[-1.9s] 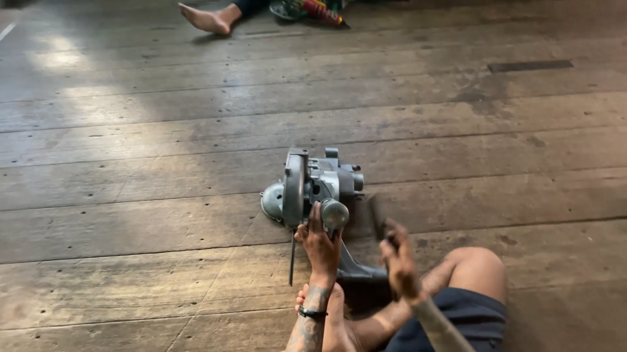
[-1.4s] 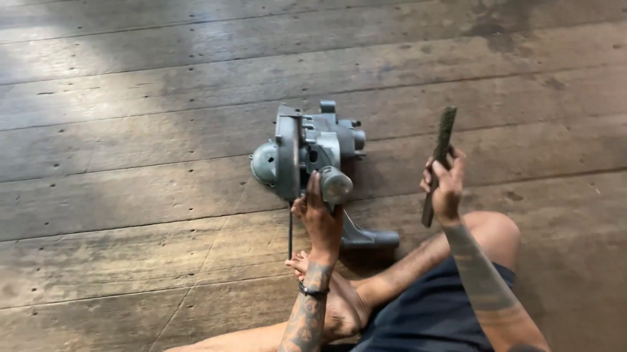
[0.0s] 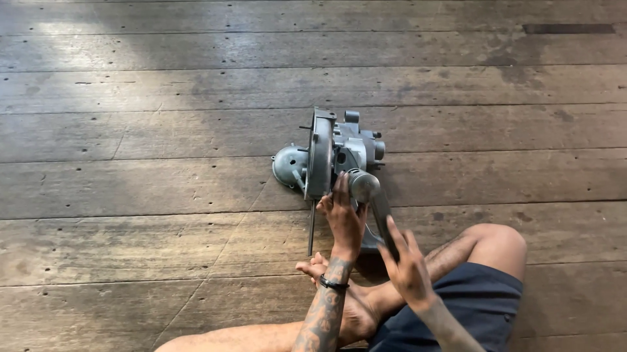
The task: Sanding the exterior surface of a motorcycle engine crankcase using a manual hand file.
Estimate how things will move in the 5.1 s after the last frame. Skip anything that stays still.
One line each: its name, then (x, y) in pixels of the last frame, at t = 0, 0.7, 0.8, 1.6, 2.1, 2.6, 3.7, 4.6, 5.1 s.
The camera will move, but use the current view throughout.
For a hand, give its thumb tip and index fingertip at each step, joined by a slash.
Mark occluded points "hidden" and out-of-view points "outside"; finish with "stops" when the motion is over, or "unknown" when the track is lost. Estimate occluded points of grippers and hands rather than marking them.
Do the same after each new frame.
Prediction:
long dark hand file with bristled end: (388, 235) (415, 273) (437, 293) (507, 273) (442, 246) (406, 198) (436, 291) (422, 279) (429, 264)
grey metal engine crankcase: (338, 159) (342, 146) (342, 148) (356, 149) (356, 166) (346, 156) (349, 165) (355, 170) (357, 167)
left hand: (367, 205)/(347, 175) (360, 194)/(347, 166) (357, 191)/(344, 164) (374, 201)/(343, 178) (385, 200)/(349, 176) (375, 195)/(352, 172) (369, 203)/(348, 185) (376, 207)/(348, 191) (384, 204)/(366, 185)
right hand: (380, 249)/(389, 218) (409, 279)/(415, 250) (431, 293)/(437, 262) (501, 286)/(520, 252) (443, 245)/(442, 216) (401, 205)/(401, 175) (435, 291)/(428, 261) (420, 264)/(403, 249) (418, 267)/(414, 219)

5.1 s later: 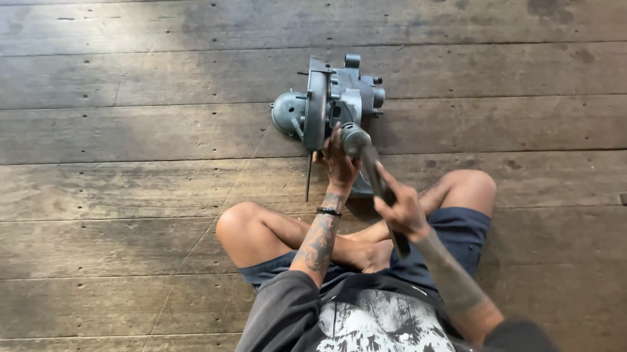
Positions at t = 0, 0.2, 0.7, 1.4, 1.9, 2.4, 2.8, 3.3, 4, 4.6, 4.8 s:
long dark hand file with bristled end: (384, 198) (373, 139) (366, 171) (388, 197) (397, 204) (399, 199) (407, 197) (372, 182) (425, 178) (420, 176) (421, 176)
left hand: (358, 144)/(342, 128) (359, 144)/(344, 130) (353, 148)/(341, 131) (359, 151)/(344, 134) (359, 152)/(343, 138) (360, 151)/(342, 135) (358, 154)/(340, 132) (286, 179)/(274, 158) (262, 77)/(265, 30) (252, 16)/outside (275, 31)/outside
right hand: (376, 200)/(378, 163) (358, 146)/(361, 105) (356, 176)/(358, 140) (379, 204)/(380, 167) (387, 204)/(386, 165) (397, 196)/(392, 159) (409, 192)/(408, 156) (377, 177)/(374, 138) (434, 165)/(433, 142) (425, 165)/(423, 144) (425, 164)/(423, 142)

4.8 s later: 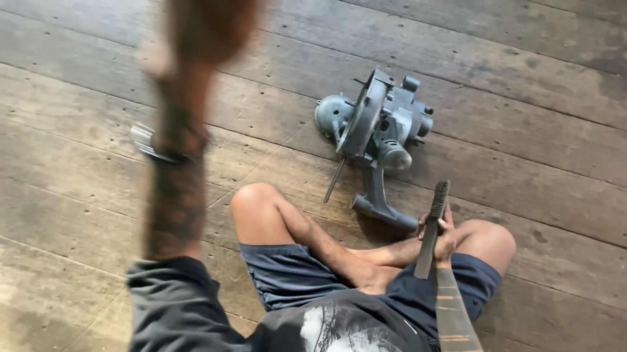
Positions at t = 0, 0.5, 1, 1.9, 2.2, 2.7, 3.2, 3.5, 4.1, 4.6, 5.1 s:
long dark hand file with bristled end: (432, 229) (406, 220) (386, 219) (384, 245) (388, 193) (392, 181) (393, 195) (386, 231) (391, 235) (384, 226) (375, 198)
grey metal engine crankcase: (380, 125) (380, 125) (365, 142) (374, 142) (372, 147) (371, 142) (367, 143) (363, 143) (369, 146) (368, 151) (363, 148)
left hand: (333, 55)/outside (385, 202)/(378, 174) (375, 190)/(367, 162) (381, 188)/(373, 160) (379, 186)/(372, 162) (378, 183)/(371, 161) (374, 185)/(369, 161) (372, 186)/(367, 162) (377, 185)/(370, 162) (374, 193)/(371, 167) (371, 188)/(370, 169)
right hand: (440, 219)/(443, 196) (401, 218)/(416, 183) (377, 219)/(389, 185) (373, 245)/(387, 213) (376, 198)/(390, 163) (381, 187)/(393, 151) (382, 201)/(397, 168) (376, 236)/(389, 205) (379, 232)/(393, 200) (373, 228)/(384, 196) (364, 202)/(375, 167)

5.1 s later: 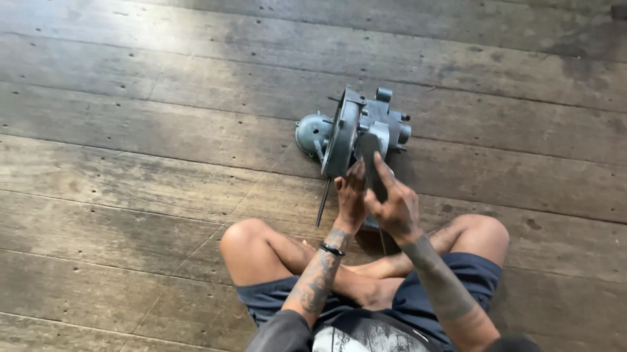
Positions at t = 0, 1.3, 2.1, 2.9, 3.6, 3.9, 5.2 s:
long dark hand file with bristled end: (378, 191) (387, 207) (394, 233) (382, 183) (384, 185) (398, 245) (399, 253)
grey metal engine crankcase: (359, 139) (352, 128) (369, 134) (368, 130) (363, 139) stops
left hand: (372, 179)/(369, 161) (371, 177)/(363, 150) (382, 177)/(370, 155) stops
right hand: (368, 196)/(375, 160) (373, 208)/(381, 172) (384, 234)/(393, 203) (369, 185)/(375, 147) (370, 185)/(377, 146) (387, 244)/(393, 209) (387, 251)/(393, 221)

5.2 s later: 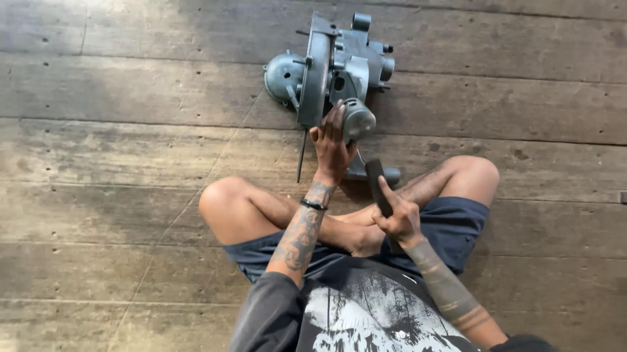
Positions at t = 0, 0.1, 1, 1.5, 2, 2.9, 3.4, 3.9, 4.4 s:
long dark hand file with bristled end: (385, 205) (384, 204) (365, 129) (368, 151) (386, 196) (404, 177) (380, 179) (386, 183) (385, 186)
grey metal engine crankcase: (336, 81) (336, 84) (337, 78) (338, 81) (340, 91) (370, 102) stops
left hand: (354, 130)/(344, 107) (352, 129)/(344, 106) (351, 132)/(341, 104) (354, 126)/(343, 102) (355, 137)/(341, 112) (287, 152)/(273, 134) (285, 111)/(259, 80) (280, 72)/outside outside
right hand: (373, 204)/(377, 174) (373, 202)/(378, 173) (351, 138)/(354, 102) (358, 156)/(364, 123) (380, 198)/(389, 164) (405, 165)/(418, 137) (370, 177)/(380, 142) (378, 184)/(391, 147) (380, 187)/(390, 151)

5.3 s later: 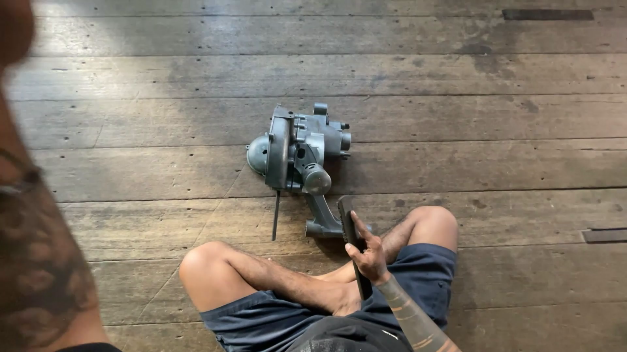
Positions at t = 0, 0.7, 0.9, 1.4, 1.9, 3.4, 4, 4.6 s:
long dark hand file with bristled end: (355, 247) (354, 236) (344, 224) (475, 139) (469, 151) (328, 194) (331, 203) (373, 246)
grey metal engine crankcase: (302, 153) (302, 153) (308, 164) (305, 165) (300, 171) (284, 164) (288, 166) (307, 173)
left hand: (65, 16)/outside (331, 214)/(312, 189) (333, 207)/(304, 182) (326, 197)/(308, 177) (325, 193)/(304, 170) (322, 181)/(298, 158) (317, 181)/(294, 158) (308, 195)/(285, 174)
right hand: (345, 248)/(350, 213) (344, 237)/(350, 200) (333, 226)/(336, 188) (463, 140)/(475, 92) (466, 154)/(471, 128) (319, 201)/(323, 163) (323, 204)/(326, 167) (373, 235)/(372, 207)

